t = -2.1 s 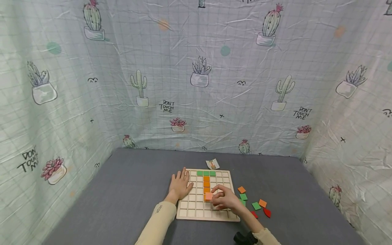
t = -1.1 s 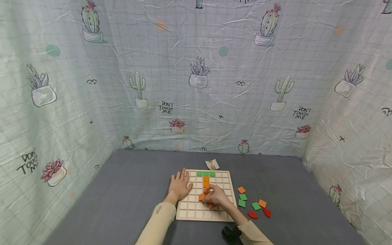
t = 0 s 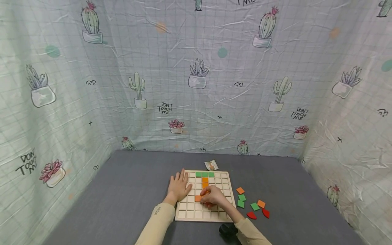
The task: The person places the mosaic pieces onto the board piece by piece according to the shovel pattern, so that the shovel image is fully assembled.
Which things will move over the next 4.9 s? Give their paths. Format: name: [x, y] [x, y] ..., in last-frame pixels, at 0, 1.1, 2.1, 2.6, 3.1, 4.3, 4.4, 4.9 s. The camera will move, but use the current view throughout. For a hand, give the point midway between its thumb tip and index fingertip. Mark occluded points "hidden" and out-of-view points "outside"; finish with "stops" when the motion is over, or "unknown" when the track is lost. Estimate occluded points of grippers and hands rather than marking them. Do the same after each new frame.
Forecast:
right hand: [199, 200] [201, 195] [212, 197] [228, 200] [245, 200] [260, 205] stops

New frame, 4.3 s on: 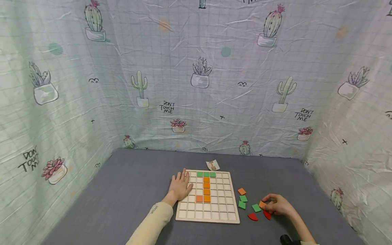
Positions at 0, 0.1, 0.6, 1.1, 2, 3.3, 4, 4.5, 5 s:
orange square mosaic tile: [262, 204] [262, 204] [262, 203] [262, 203] [261, 202] [258, 200] [245, 202] [235, 205] [223, 208]
right hand: [262, 206] [262, 207] [262, 206] [263, 206] [264, 206] [259, 202] [247, 204] [237, 207] [225, 211]

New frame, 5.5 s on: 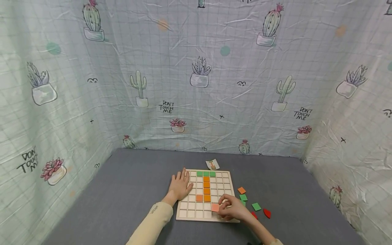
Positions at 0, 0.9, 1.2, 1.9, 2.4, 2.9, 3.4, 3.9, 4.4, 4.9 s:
orange square mosaic tile: [215, 208] [207, 206] stops
right hand: [217, 210] [209, 209] [209, 209] [208, 208] [209, 205] [209, 204] [217, 199] [230, 196] [241, 191] [244, 187]

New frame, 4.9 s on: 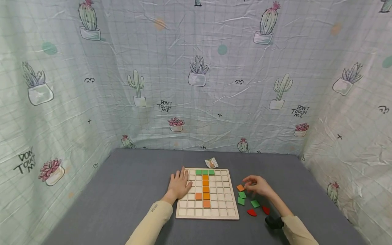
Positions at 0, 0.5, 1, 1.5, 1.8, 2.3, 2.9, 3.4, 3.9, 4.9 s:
right hand: [243, 185] [242, 184] [241, 187] [242, 187] [243, 188] [243, 189] [243, 188] [244, 188] [245, 187] [242, 193]

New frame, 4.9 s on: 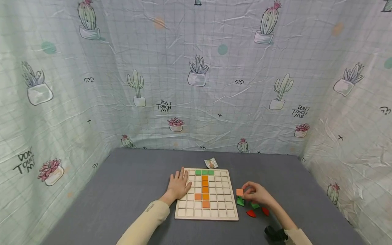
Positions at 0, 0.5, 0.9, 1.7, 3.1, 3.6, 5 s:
orange square mosaic tile: [239, 192] [228, 197] [219, 197] [213, 196] stops
right hand: [241, 194] [229, 199] [220, 199] [214, 198] [214, 197] [215, 196] [240, 199]

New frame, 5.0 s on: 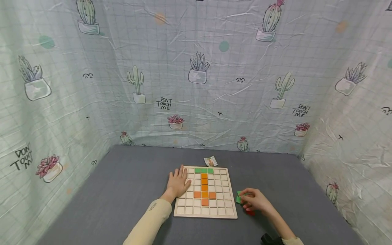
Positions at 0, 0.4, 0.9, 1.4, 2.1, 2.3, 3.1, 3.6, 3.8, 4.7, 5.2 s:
green square mosaic tile: [253, 203] [253, 203] [253, 203] [253, 203] [254, 203] [253, 203] [233, 202] [219, 201] [214, 201] [201, 203] [198, 202]
left hand: [188, 176] [188, 175] [188, 176] [188, 176] [188, 176] [188, 176] [187, 199] stops
right hand: [239, 198] [248, 200] [254, 202] [254, 206] [255, 207] [254, 206] [233, 205] [220, 204] [215, 204] [203, 206] [200, 205]

